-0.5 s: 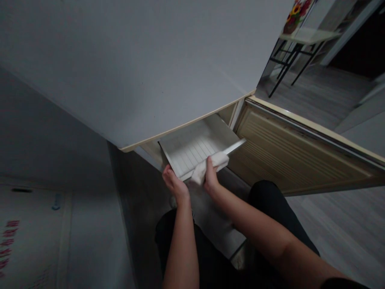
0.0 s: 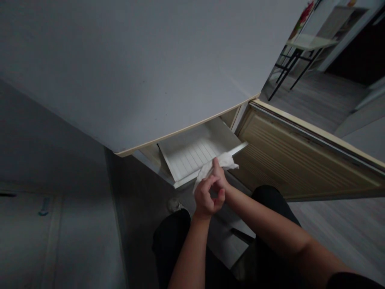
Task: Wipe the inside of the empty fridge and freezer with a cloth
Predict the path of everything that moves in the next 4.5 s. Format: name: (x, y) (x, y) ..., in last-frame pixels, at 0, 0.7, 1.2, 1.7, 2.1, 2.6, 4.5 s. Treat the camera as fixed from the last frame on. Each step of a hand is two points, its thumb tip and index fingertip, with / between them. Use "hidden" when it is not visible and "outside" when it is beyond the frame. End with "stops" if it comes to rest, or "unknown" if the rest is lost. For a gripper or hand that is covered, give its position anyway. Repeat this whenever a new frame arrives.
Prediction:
white cleaning cloth: (215, 167) (207, 155) (232, 172) (236, 168) (232, 171) (229, 174) (191, 157)
white plastic freezer drawer: (199, 153) (191, 139) stops
white plastic freezer drawer: hidden (182, 169) (202, 155) (206, 158) (209, 161) (209, 161) (204, 165)
left hand: (221, 189)/(217, 178) (197, 163)/(195, 164) (198, 148)/(199, 150) (207, 168)/(207, 169) (224, 176)/(227, 177) (225, 173)/(223, 174) (222, 190)/(211, 185)
right hand: (211, 157)/(209, 161) (217, 150)/(211, 151) (238, 165)/(231, 166) (241, 161)/(234, 162) (237, 165)/(231, 165) (229, 176)/(228, 171) (191, 159)/(192, 157)

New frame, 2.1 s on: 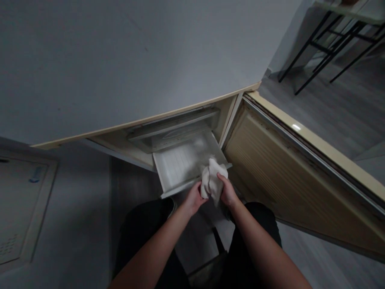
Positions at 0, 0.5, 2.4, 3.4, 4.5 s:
white cleaning cloth: (213, 178) (209, 180) (180, 151) hidden (181, 164)
left hand: (203, 181)/(207, 182) (199, 181)/(199, 180) (198, 196)/(191, 186) (193, 199)/(189, 182) (192, 198)/(189, 181)
right hand: (217, 173)/(214, 171) (209, 182)/(212, 175) (179, 153)/(182, 151) unknown

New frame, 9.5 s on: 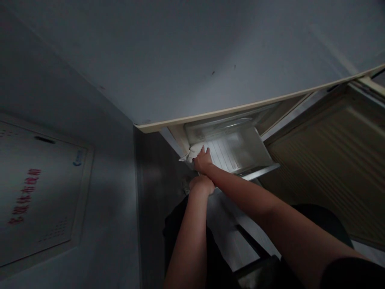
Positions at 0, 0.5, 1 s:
white cleaning cloth: (193, 153) (193, 164) (194, 174)

